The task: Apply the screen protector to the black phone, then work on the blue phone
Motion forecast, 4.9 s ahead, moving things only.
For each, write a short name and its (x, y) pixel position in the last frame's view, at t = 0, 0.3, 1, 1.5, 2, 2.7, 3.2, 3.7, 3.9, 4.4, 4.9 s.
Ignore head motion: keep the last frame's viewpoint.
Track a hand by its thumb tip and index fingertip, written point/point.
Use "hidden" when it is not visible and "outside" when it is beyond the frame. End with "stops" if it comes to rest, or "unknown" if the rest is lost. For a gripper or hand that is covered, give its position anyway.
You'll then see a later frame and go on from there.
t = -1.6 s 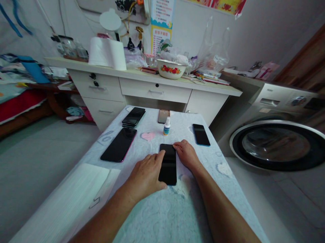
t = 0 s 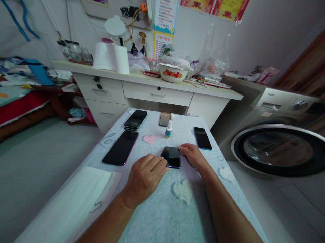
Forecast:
blue phone with a sticker on its back: (170, 158) (169, 153) (170, 151) (170, 153) (171, 150) (173, 150) (174, 150) stops
left hand: (166, 168)/(166, 164) (161, 164)/(162, 161) (158, 158)/(159, 158) (155, 155)/(157, 155) (155, 152)/(157, 150) (157, 152)/(156, 154) (164, 151)/(165, 152) stops
right hand: (179, 147)/(178, 151) (181, 144)/(179, 145) (187, 143)/(185, 143) (188, 145)/(187, 146) (189, 143)/(188, 145) (191, 142)/(188, 142) (188, 144)/(185, 142) (177, 148)/(173, 146) (171, 151)/(166, 148) (175, 150)/(170, 147) (171, 151)/(166, 149)

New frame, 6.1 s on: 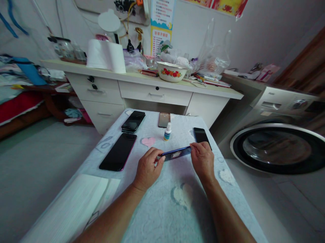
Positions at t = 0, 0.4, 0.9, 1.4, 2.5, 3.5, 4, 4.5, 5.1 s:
right hand: (193, 146)/(190, 144) (179, 152)/(175, 150) (167, 160)/(161, 157) (182, 152)/(177, 149) (175, 156)/(169, 153) (177, 156)/(171, 152) (170, 159)/(164, 157) stops

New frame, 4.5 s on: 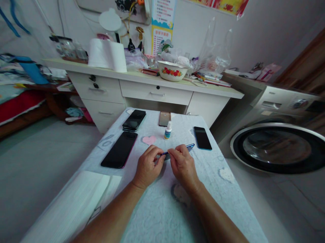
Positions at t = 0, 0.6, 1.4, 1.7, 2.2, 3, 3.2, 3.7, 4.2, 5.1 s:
right hand: (172, 155)/(167, 152) (171, 156)/(165, 153) (169, 157)/(163, 155) (168, 158)/(161, 156) (181, 151)/(175, 148) (193, 145)/(189, 143) (189, 147)/(184, 144) (174, 153)/(168, 149) (165, 159)/(158, 155) (166, 158)/(159, 154)

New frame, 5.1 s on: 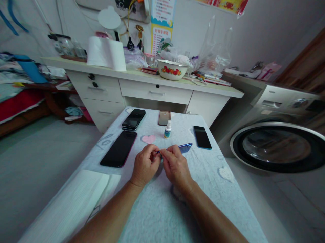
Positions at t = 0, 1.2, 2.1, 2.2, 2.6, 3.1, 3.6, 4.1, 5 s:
right hand: (165, 157)/(159, 153) (164, 158)/(158, 154) (172, 154)/(166, 151) (169, 155)/(163, 152) (165, 158)/(158, 155) (173, 154)/(167, 149) (185, 148)/(181, 145) (193, 144)/(189, 142) (194, 142)/(192, 142)

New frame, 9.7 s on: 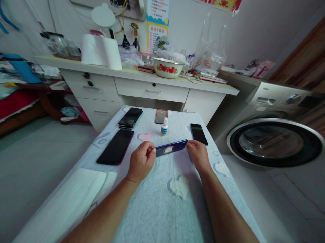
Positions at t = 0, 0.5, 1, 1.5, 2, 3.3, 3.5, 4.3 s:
right hand: (188, 143)/(186, 143) (189, 140)/(187, 139) (188, 145)/(185, 143) (188, 146)/(184, 146) (189, 140)/(188, 139) (171, 150)/(165, 146) (176, 147)/(171, 143) (168, 151)/(162, 147)

